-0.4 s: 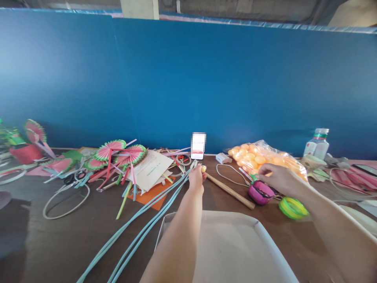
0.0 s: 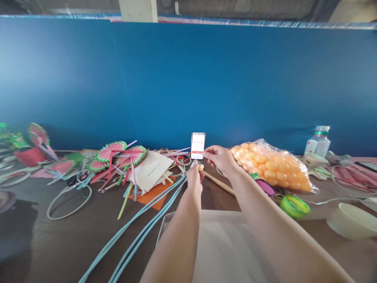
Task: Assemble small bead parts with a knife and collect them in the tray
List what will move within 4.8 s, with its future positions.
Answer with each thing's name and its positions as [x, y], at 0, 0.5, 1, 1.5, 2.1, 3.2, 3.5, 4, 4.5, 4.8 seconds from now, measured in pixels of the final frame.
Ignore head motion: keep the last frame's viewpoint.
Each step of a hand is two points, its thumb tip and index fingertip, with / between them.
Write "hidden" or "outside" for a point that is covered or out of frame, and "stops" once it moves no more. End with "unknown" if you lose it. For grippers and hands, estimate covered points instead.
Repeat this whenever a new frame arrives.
right hand: [201, 153]/[204, 154] [202, 162]/[203, 161] [200, 165]/[202, 165] [200, 167]/[203, 167] [201, 167]/[202, 166] [201, 166]/[202, 166] [201, 166]/[202, 166] [201, 166]/[203, 166] [199, 166]/[201, 165] [197, 165]/[199, 164]

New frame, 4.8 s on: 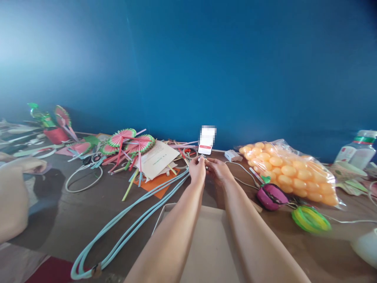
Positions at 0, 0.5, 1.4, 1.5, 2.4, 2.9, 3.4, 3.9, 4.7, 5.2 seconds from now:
small round gold bead part: [205, 163] [203, 160] [196, 160] [196, 161] [195, 158] [195, 157] [195, 156] stops
wooden-handled hammer: hidden [220, 178] [231, 170] [231, 171] [233, 168] [233, 167] stops
left hand: [203, 156]/[204, 158] [199, 153]/[200, 157] [191, 157]/[194, 158] [191, 157]/[193, 158] [189, 155]/[192, 157] [190, 154]/[191, 156] stops
right hand: [203, 160]/[205, 159] [212, 163]/[217, 162] [215, 159]/[213, 155] [215, 161]/[212, 157] [217, 158]/[214, 154] [218, 157]/[215, 153] [217, 158]/[214, 153] stops

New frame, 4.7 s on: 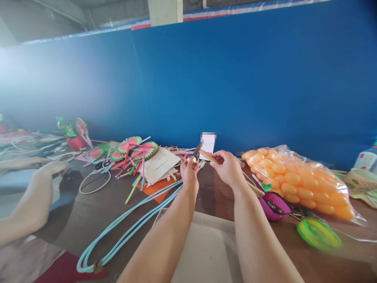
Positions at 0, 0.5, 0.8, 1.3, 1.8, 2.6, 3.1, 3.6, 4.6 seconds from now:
small round gold bead part: [194, 160] [193, 159] [193, 160] [194, 160] [195, 161] [193, 161] [199, 160] [203, 161] [206, 163]
wooden-handled hammer: [229, 171] [229, 172] [228, 172] [229, 172] [229, 174] [229, 176] [221, 182] [212, 179] [219, 192]
left hand: [191, 158]/[190, 159] [189, 159]/[188, 160] [189, 160]/[188, 160] [189, 160]/[189, 160] [189, 161]/[189, 161] [189, 160]/[189, 161] [195, 157]/[197, 154] [200, 157]/[203, 153] [202, 159]/[203, 155]
right hand: [213, 163]/[213, 157] [212, 163]/[210, 158] [211, 164]/[209, 160] [212, 163]/[210, 158] [211, 166]/[210, 160] [215, 166]/[215, 163] [211, 177]/[211, 178] [212, 178]/[209, 177] [207, 165]/[204, 157]

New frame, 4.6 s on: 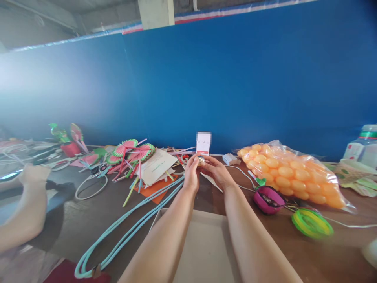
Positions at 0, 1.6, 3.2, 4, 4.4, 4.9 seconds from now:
small round gold bead part: [201, 161] [201, 164] [202, 172] [203, 172] [203, 172] [198, 169]
left hand: [198, 157]/[199, 153] [198, 160]/[200, 158] [199, 167]/[201, 170] [199, 167]/[201, 170] [199, 166]/[201, 169] [194, 165]/[197, 167]
right hand: [202, 163]/[200, 156] [199, 163]/[198, 161] [276, 202]/[275, 204] [272, 188]/[270, 188] [267, 183]/[271, 184] [199, 162]/[200, 161]

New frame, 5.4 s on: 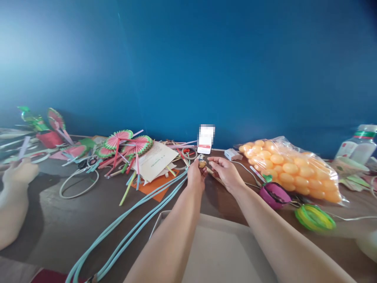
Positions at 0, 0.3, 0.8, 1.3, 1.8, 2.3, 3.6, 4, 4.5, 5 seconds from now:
small round gold bead part: [202, 164] [203, 165] [203, 165] [204, 165] [205, 164] [207, 165] [209, 164] stops
left hand: [197, 159]/[200, 161] [198, 160]/[201, 162] [198, 160]/[202, 162] [199, 159]/[203, 161] [201, 159]/[204, 160] [205, 157]/[207, 160] [206, 155]/[208, 160] [206, 156]/[209, 159] [207, 155]/[208, 160] [207, 155]/[208, 153]
right hand: [209, 162]/[208, 159] [214, 161]/[214, 161] [210, 164]/[211, 163] [210, 164]/[211, 164] [211, 164]/[212, 164] [213, 164]/[215, 164] stops

